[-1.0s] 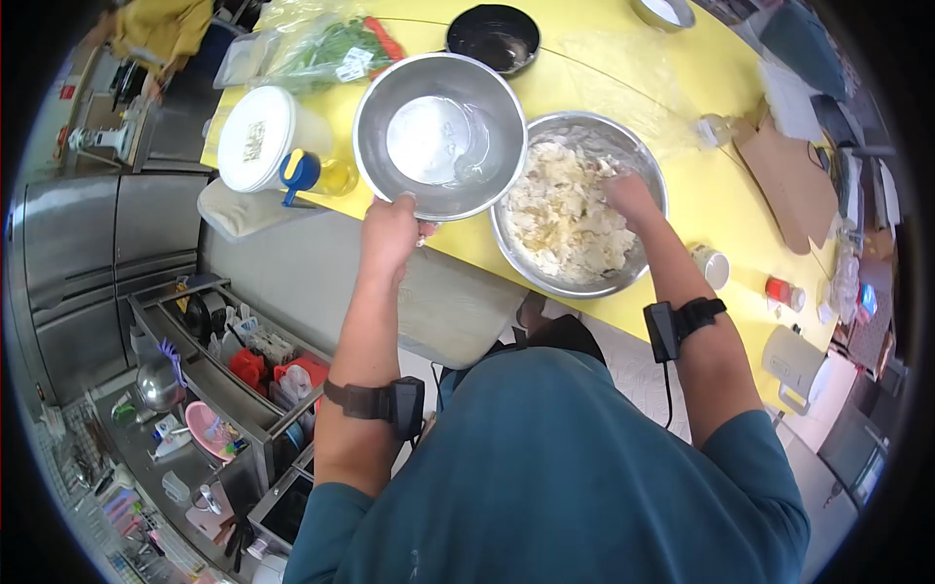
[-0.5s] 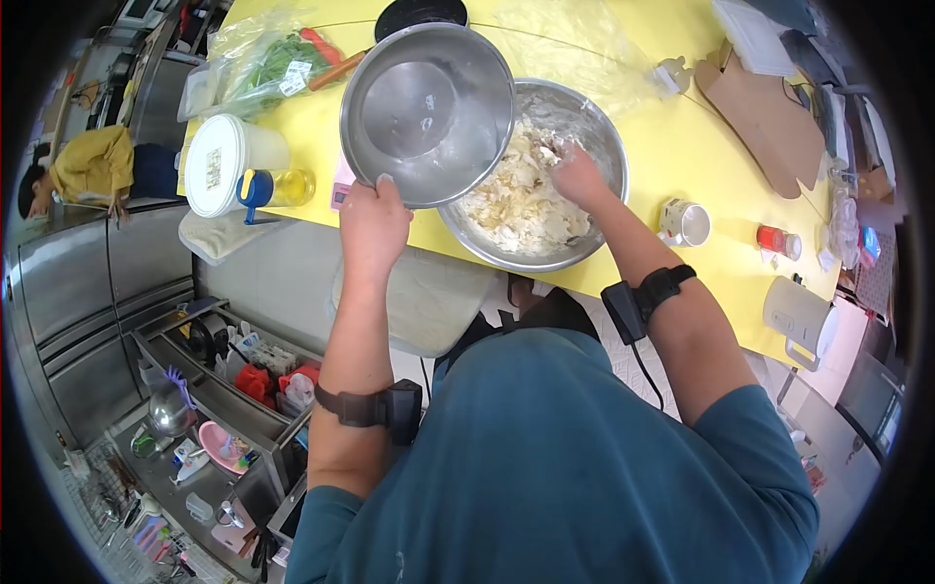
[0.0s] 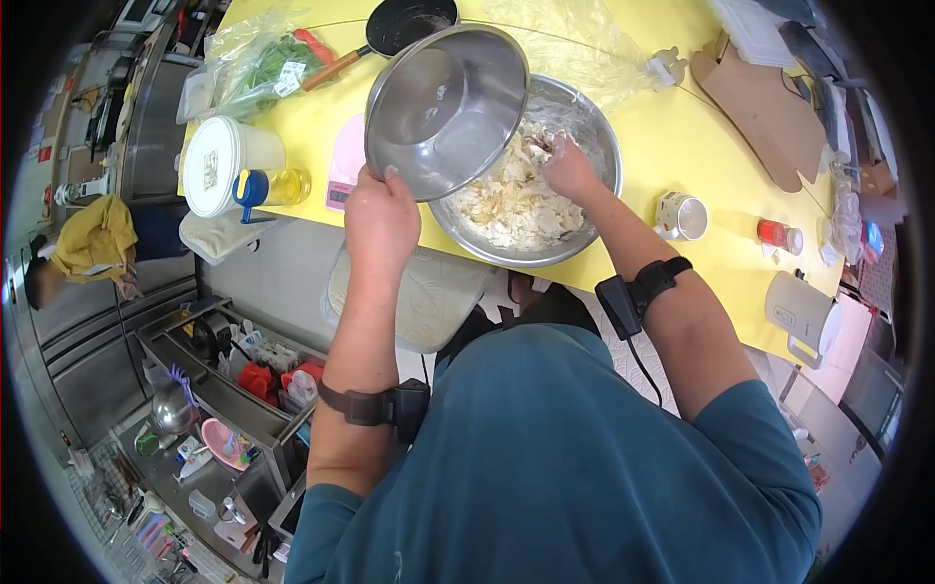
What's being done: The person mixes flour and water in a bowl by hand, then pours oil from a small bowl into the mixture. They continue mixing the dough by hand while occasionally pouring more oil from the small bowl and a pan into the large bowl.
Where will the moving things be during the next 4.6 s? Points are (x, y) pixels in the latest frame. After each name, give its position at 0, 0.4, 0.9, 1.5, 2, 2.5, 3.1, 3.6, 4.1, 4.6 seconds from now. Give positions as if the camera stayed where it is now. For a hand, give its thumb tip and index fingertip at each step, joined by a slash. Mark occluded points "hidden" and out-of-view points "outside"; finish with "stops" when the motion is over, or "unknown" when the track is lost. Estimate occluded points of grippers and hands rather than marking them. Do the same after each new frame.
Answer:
steel water bowl: (447, 111) (424, 116) (362, 133) (343, 141) (343, 141) (343, 141) (343, 141) (343, 141) (345, 141) (371, 131)
shaggy flour dough: (516, 191) (518, 190) (506, 180) (507, 179) (511, 185) (512, 188) (497, 186) (488, 183) (495, 181) (509, 180)
left hand: (394, 170)/(393, 178) (382, 179)/(392, 190) (353, 189)/(368, 188) (347, 187)/(367, 192) (369, 267)/(385, 276) (381, 266)/(396, 272) (355, 240)/(372, 248) (322, 188)/(343, 196) (328, 187)/(341, 196) (332, 184)/(338, 191)
right hand: (545, 160)/(544, 140) (544, 161)/(543, 139) (537, 153)/(540, 135) (512, 124)/(511, 104) (496, 167)/(482, 112) (496, 138)/(475, 113) (506, 177)/(480, 143) (504, 191)/(489, 179) (506, 182)/(494, 166) (554, 181)/(555, 160)

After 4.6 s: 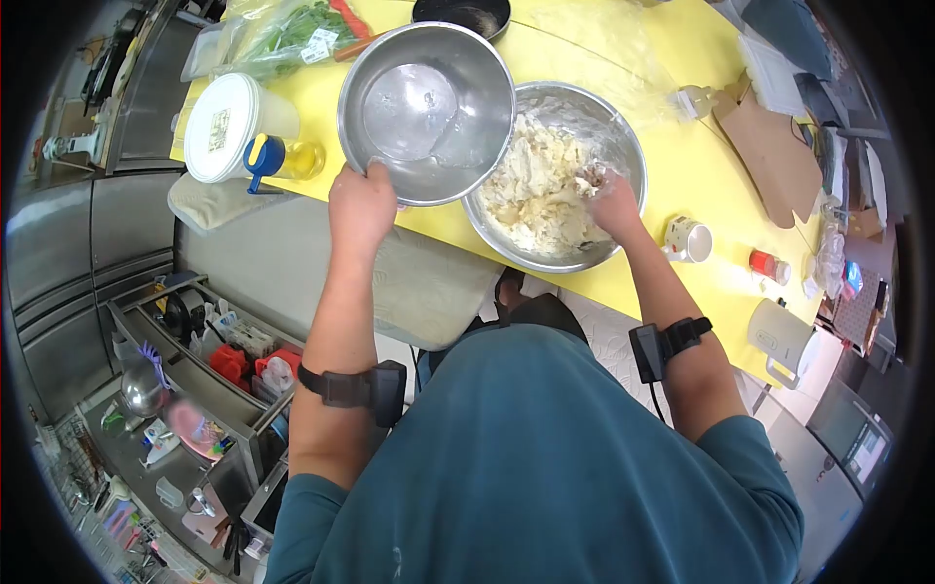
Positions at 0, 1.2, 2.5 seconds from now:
steel water bowl: (427, 112) (491, 126) (363, 126)
left hand: (376, 161)/(376, 170) (428, 167)/(419, 166) (386, 194)/(405, 213)
right hand: (585, 192)/(587, 172) (588, 201)/(586, 181) (582, 156)/(581, 137)

